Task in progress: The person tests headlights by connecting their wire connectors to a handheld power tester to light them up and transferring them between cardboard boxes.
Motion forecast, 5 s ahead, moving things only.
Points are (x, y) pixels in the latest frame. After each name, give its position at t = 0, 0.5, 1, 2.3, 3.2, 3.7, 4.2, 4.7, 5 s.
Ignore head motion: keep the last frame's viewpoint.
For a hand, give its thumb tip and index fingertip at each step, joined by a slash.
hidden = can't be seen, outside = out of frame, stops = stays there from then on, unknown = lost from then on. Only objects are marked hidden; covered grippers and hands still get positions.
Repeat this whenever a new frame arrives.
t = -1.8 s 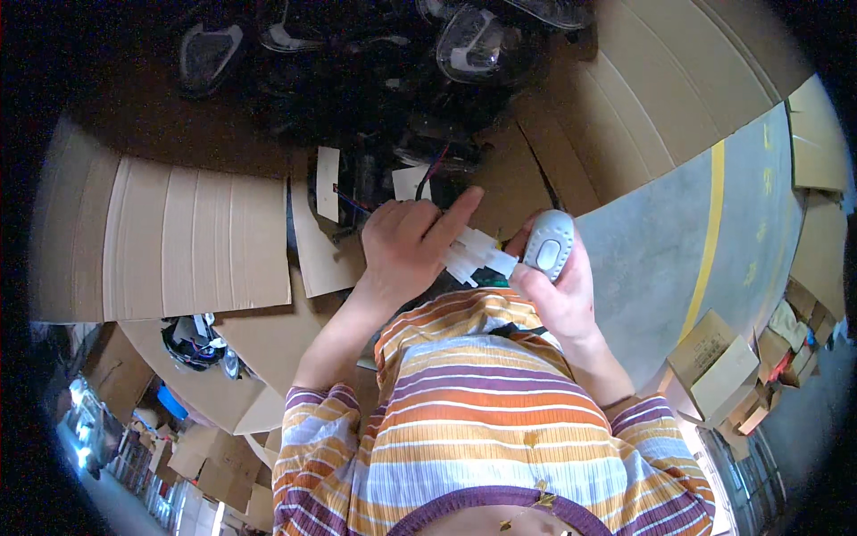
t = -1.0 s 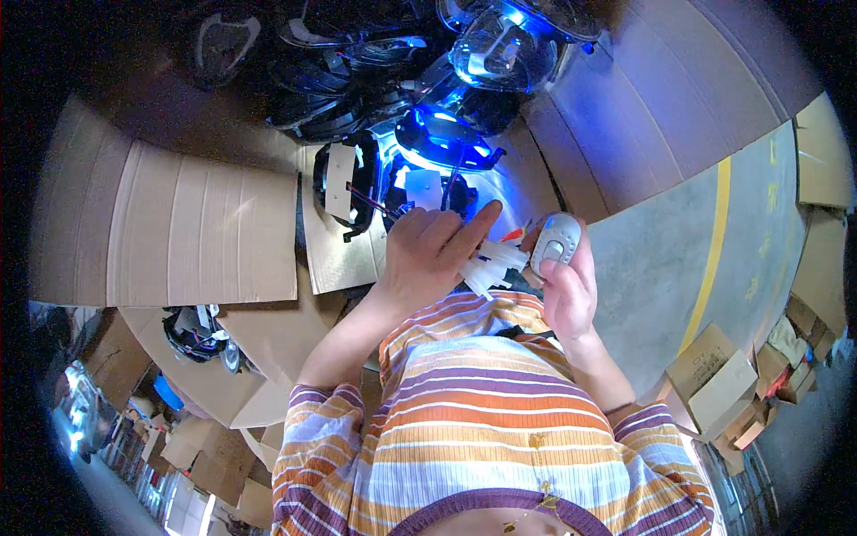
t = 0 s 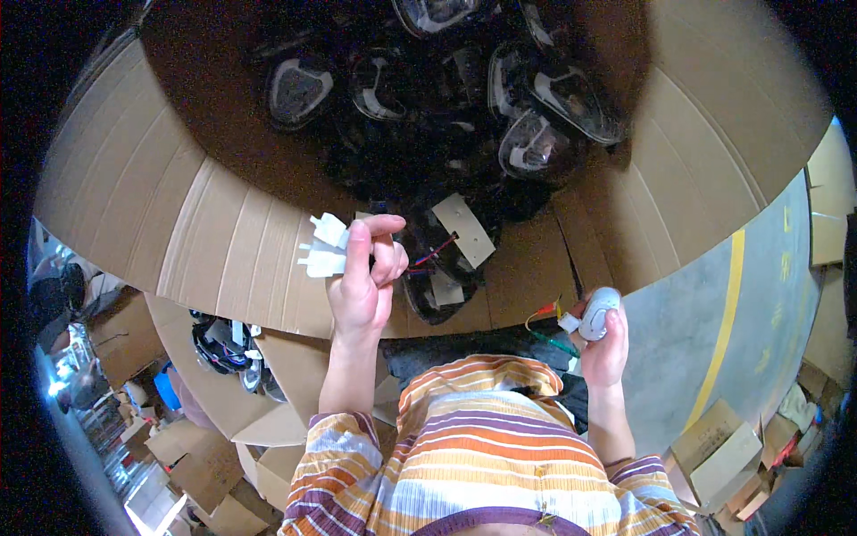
white handheld power tester: (599, 314) (590, 314) (599, 331) (592, 328) (582, 330) (581, 331) (632, 330) (613, 313) (600, 319)
bunch of wired black headlights: (439, 255) (476, 241) (476, 213) (497, 231) (496, 244) (494, 209) (491, 200) (500, 203) (501, 204)
black headlight with white connector: (576, 103) (576, 103) (576, 103) (570, 191) (562, 214) (585, 213) (605, 240) (605, 231) (606, 232)
left hand: (354, 228)/(396, 227) (468, 169)/(480, 159) (510, 65)/(502, 83) (531, 137)/(526, 142) (514, 193)/(527, 176) (516, 227)/(535, 207) (543, 290)/(568, 261) (528, 285)/(556, 267) (530, 288)/(562, 274)
right hand: (614, 310)/(595, 295) (603, 313)/(584, 298) (610, 328)/(590, 314) (597, 327)/(583, 317) (586, 329)/(572, 319) (566, 347)/(569, 324) (601, 351)/(615, 314) (597, 333)/(596, 303) (586, 337)/(588, 307)

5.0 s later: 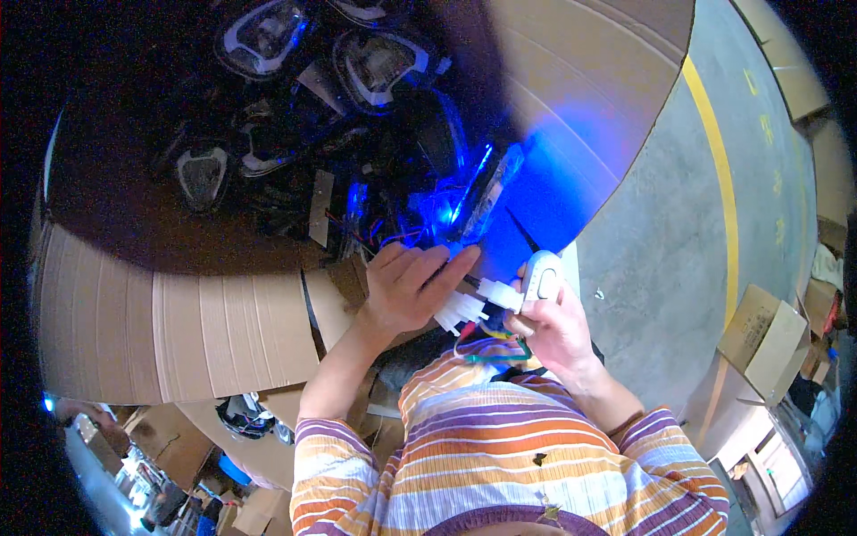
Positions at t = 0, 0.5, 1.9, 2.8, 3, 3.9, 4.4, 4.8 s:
white handheld power tester: (541, 280) (533, 279) (545, 294) (555, 301) (563, 296) (531, 317) (537, 325) (533, 342)
bunch of wired black headlights: (375, 208) (370, 214) (390, 260) (391, 249) (392, 256) (332, 264) (367, 259) (381, 255)
black headlight with white connector: (485, 190) (482, 195) (427, 296) (432, 275) (431, 283) (417, 296) hidden hidden
black headlight with white connector: hidden hidden (427, 216) (427, 216) (427, 216) (411, 220) (472, 265) (480, 268)
left hand: (447, 277)/(470, 251) (456, 284)/(470, 252) (351, 190)/(357, 188) (401, 169)/(393, 175) (408, 170)/(394, 177) (361, 220)/(362, 194) (433, 396)/(452, 360) (441, 393)/(462, 375)
right hand: (529, 307)/(525, 271) (548, 273)/(520, 265) (558, 287)/(532, 280) (569, 295)/(538, 289) (578, 289)/(542, 285) (521, 344)/(514, 309) (518, 361)/(510, 317) (517, 377)/(503, 331)

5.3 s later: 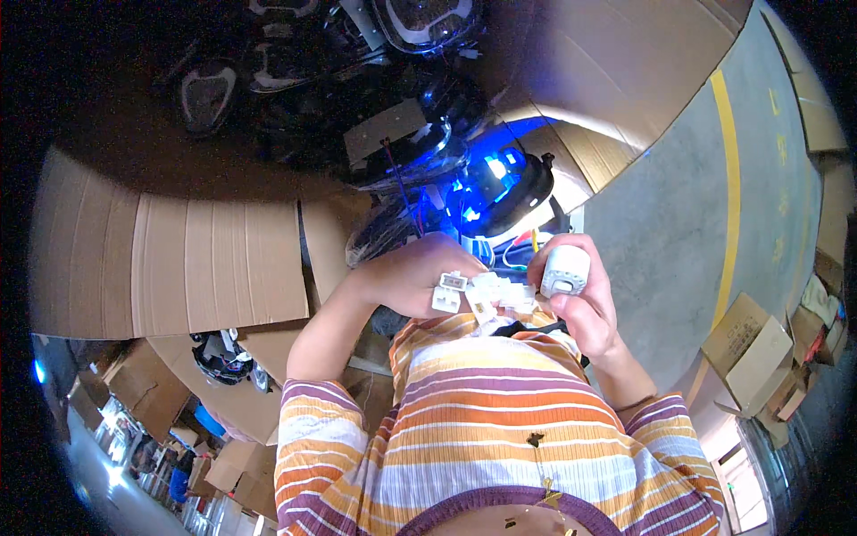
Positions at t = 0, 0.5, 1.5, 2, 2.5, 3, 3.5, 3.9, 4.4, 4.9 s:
white handheld power tester: (565, 272) (638, 248) (551, 249) (531, 246) (529, 243) (539, 238) (542, 249) (591, 239) (574, 265) (565, 257)
bunch of wired black headlights: (399, 167) (392, 171) (193, 403) (209, 359) (202, 371) stops
black headlight with white connector: (501, 192) (445, 242) hidden hidden hidden hidden hidden hidden hidden hidden
black headlight with white connector: hidden hidden (381, 97) (381, 97) (381, 97) (398, 103) (371, 181) (423, 211) (429, 221) (423, 220)
left hand: (481, 315)/(475, 298) (414, 246)/(431, 243) (114, 458)/(113, 445) (166, 360)/(159, 363) (360, 121)/(360, 111) (377, 93)/(390, 90) (427, 228)/(439, 210) (455, 268)/(471, 261) (469, 288)/(483, 285) (472, 302)/(481, 291)
right hand: (556, 304)/(548, 253) (659, 264)/(634, 224) (535, 276)/(535, 233) (516, 269)/(519, 226) (514, 261)/(524, 222) (520, 259)/(529, 220) (521, 281)/(524, 234) (566, 283)/(563, 227) (560, 302)/(554, 244) (570, 267)/(551, 237)

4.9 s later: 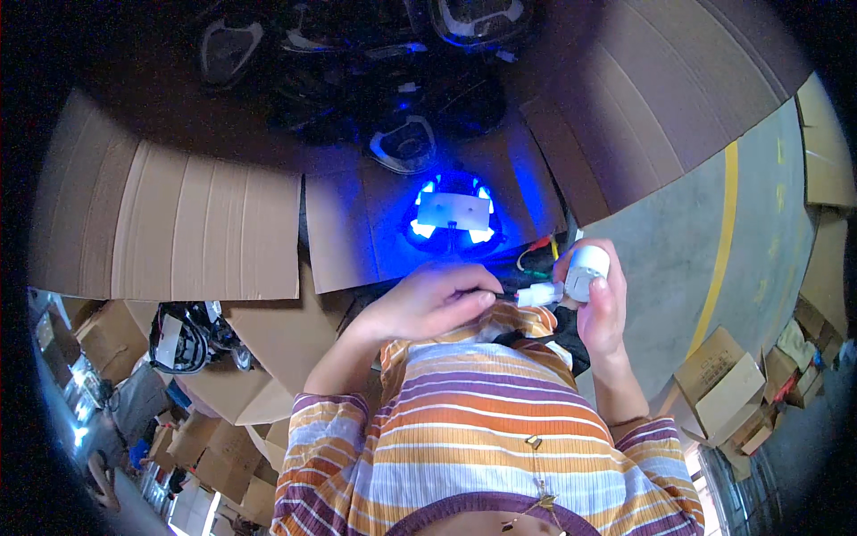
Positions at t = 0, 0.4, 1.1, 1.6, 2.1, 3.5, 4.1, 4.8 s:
white handheld power tester: (587, 272) (596, 257) (587, 248) (562, 249) (536, 253) (546, 300) (561, 281) (626, 245)
black headlight with white connector: (453, 214) (405, 230) (350, 195) (355, 188) (372, 224) (451, 220) (441, 216) (446, 226)
black headlight with white connector: hidden (379, 84) (379, 84) (355, 92) (295, 165) (387, 212) (370, 209) (433, 166)
left hand: (489, 303)/(496, 293) (389, 156)/(394, 136) (389, 105)/(389, 94) (370, 117)/(373, 104) (342, 210)/(342, 191) (471, 307)/(473, 304) (478, 305)/(488, 292) (307, 167)/(333, 156)
right hand: (594, 283)/(573, 251) (573, 280)/(585, 236) (560, 266)/(579, 223) (538, 270)/(552, 228) (512, 275)/(525, 231) (523, 331)/(518, 286) (559, 296)/(549, 262) (643, 252)/(621, 220)

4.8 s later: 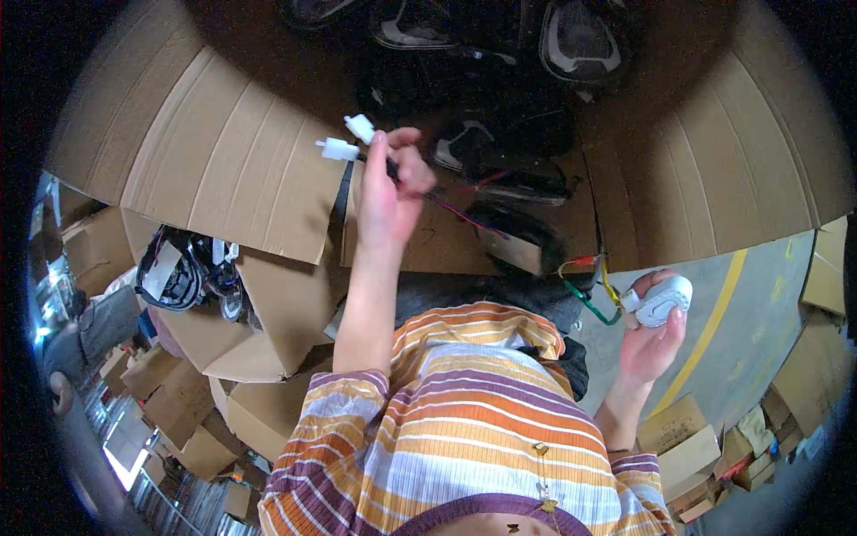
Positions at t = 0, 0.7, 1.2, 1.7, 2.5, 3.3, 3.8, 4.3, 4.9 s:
white handheld power tester: (663, 300) (622, 301) (585, 294) (621, 301) (611, 308) (621, 300) (649, 294) (663, 309) (651, 307)
black headlight with white connector: (516, 240) (495, 214) (508, 199) (520, 216) (529, 218) (536, 222) (533, 202) (465, 188) (479, 182)
black headlight with white connector: (520, 180) (474, 157) (435, 174) (470, 142) (484, 145) (521, 151) (557, 142) hidden hidden
black headlight with white connector: (465, 145) (481, 116) (464, 146) (436, 198) (441, 200) (455, 176) (535, 114) (460, 90) hidden
black headlight with white connector: (545, 128) (545, 128) (545, 128) (545, 128) (545, 128) (545, 128) (545, 128) (545, 128) (563, 134)
left hand: (386, 136)/(416, 135) (411, 127)/(406, 127) (501, 217)/(513, 185) (498, 289)/(528, 271) (510, 299)/(547, 282) (500, 270)/(518, 249) (458, 129)/(497, 159) (561, 118)/(557, 114) (562, 104)/(561, 92)
right hand: (677, 310)/(662, 278) (629, 311)/(616, 277) (558, 314)/(572, 278) (591, 327)/(603, 280) (592, 332)/(598, 289) (627, 310)/(608, 279) (665, 301)/(638, 277) (676, 317)/(648, 292) (658, 312)/(639, 289)

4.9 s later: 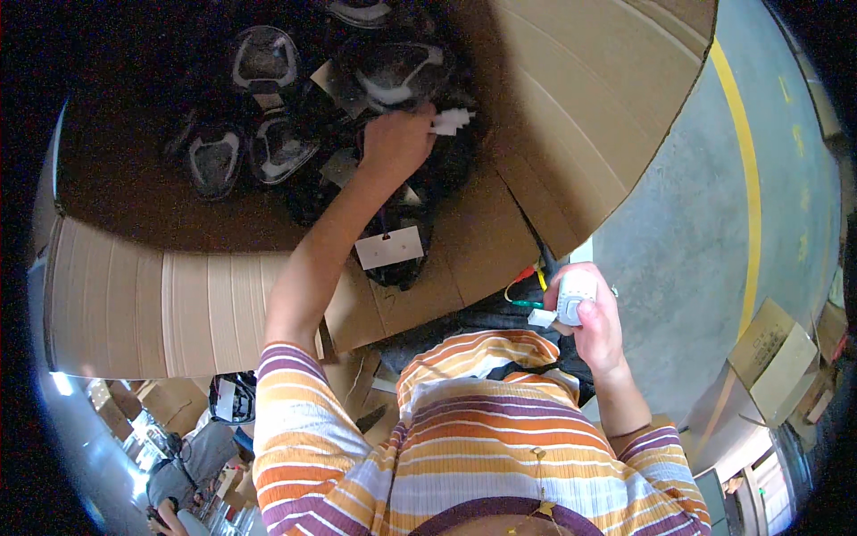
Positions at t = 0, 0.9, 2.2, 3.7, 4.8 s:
white handheld power tester: (576, 297) (547, 317) (624, 345) (605, 323) (593, 315)
black headlight with white connector: (442, 154) (479, 165) (512, 216) (495, 209) (433, 266)
left hand: (422, 130)/(417, 119) (447, 209)/(440, 189) (491, 329)/(523, 295) (489, 325)/(516, 297) (309, 189)/(335, 177)
right hand: (580, 303)/(559, 281) (541, 328)/(533, 302) (594, 376)/(607, 322) (589, 348)/(596, 301) (610, 324)/(583, 289)

